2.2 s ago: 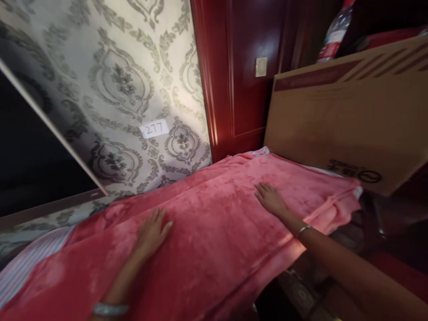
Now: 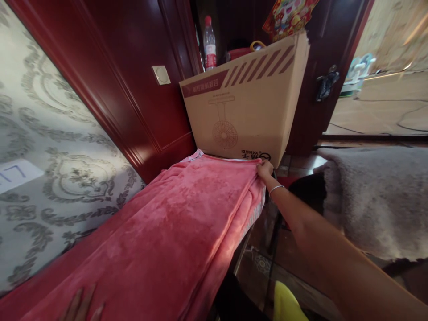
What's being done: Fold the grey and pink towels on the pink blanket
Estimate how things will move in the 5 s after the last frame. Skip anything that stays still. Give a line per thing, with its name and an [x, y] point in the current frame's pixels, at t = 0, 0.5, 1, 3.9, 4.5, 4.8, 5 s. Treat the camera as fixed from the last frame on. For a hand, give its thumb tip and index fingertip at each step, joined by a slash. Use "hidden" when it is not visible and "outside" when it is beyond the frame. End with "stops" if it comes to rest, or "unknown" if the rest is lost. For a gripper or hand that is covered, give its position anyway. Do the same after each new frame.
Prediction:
pink plush towel: [160, 250] [156, 251] [160, 249] hidden [171, 235] [172, 237] [168, 236]

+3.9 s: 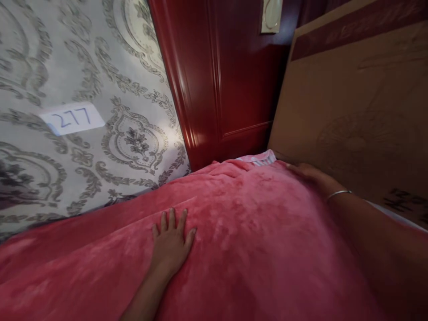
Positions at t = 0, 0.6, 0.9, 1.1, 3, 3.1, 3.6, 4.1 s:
pink plush towel: hidden [200, 248] [200, 251] [196, 248] [136, 317] outside outside outside
left hand: [191, 229]/[184, 211] [192, 226]/[185, 208] [192, 224]/[185, 208] [192, 224]/[184, 207] outside/[218, 320] outside/[181, 312] outside [155, 310]/[166, 297]

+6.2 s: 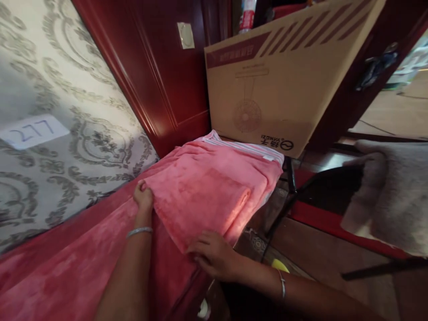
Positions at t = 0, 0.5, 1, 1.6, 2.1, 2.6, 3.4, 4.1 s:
pink plush towel: [160, 232] [159, 235] [158, 237] [159, 247] stops
left hand: [149, 191]/[146, 181] [148, 191]/[147, 184] [149, 187]/[144, 181] [171, 183]/[158, 178] [174, 189]/[158, 186] [173, 190]/[158, 186] [166, 185]/[155, 183] [195, 211]/[179, 199]
right hand: [195, 257]/[185, 257] [193, 260]/[187, 247] [190, 237]/[180, 219] [179, 163]/[177, 158] [184, 169]/[183, 165] [184, 169]/[183, 165] [191, 162]/[190, 157] [202, 181]/[199, 172]

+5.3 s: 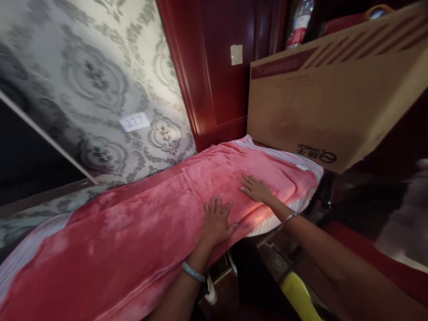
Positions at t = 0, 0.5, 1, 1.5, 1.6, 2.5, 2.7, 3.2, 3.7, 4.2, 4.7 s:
pink plush towel: [181, 223] [181, 223] [181, 223] [189, 214] [189, 214] [186, 208] stops
left hand: [236, 224]/[229, 202] [236, 225]/[229, 206] [182, 180]/[180, 176] [184, 170]/[184, 172] [183, 172]/[184, 175] [182, 171]/[181, 169] [196, 169]/[191, 161] [200, 175]/[191, 170] [206, 175]/[195, 168] [206, 176]/[195, 169] [219, 191]/[206, 179]
right hand: [240, 187]/[238, 179] [241, 189]/[237, 180] [226, 159]/[224, 156] [210, 161]/[210, 159] [209, 163]/[210, 161] [209, 164]/[210, 161] [209, 164]/[210, 161] [210, 163]/[211, 160] [208, 163]/[209, 159] [210, 161]/[210, 157] [222, 173]/[220, 167]

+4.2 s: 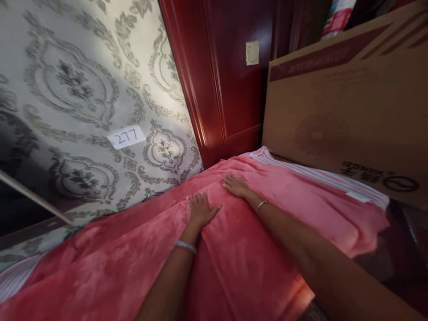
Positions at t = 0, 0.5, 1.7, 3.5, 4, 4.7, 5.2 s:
pink plush towel: [194, 259] [194, 259] [194, 259] [202, 265] [212, 262] [215, 261] [207, 268]
left hand: [219, 205]/[204, 193] [241, 234]/[220, 211] [252, 308]/[237, 264] unknown
right hand: [223, 183]/[222, 177] [241, 203]/[237, 191] unknown

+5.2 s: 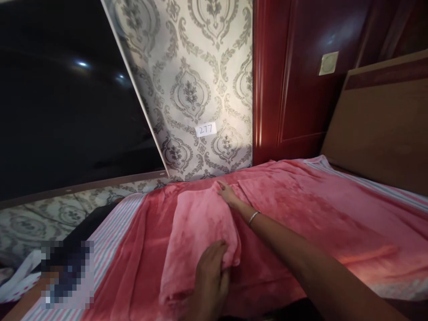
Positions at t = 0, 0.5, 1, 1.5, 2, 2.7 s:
pink plush towel: [251, 232] [256, 231] [262, 229] [260, 226] [266, 233] [264, 229]
left hand: [220, 264]/[227, 245] [243, 276]/[253, 254] [260, 283]/[265, 256] [181, 296]/[178, 260] [203, 281]/[188, 249] [174, 295]/[172, 259]
right hand: [217, 193]/[215, 181] [226, 192]/[224, 184] [234, 201]/[231, 188] [252, 237]/[250, 212] [237, 212]/[234, 193] [253, 246]/[247, 219]

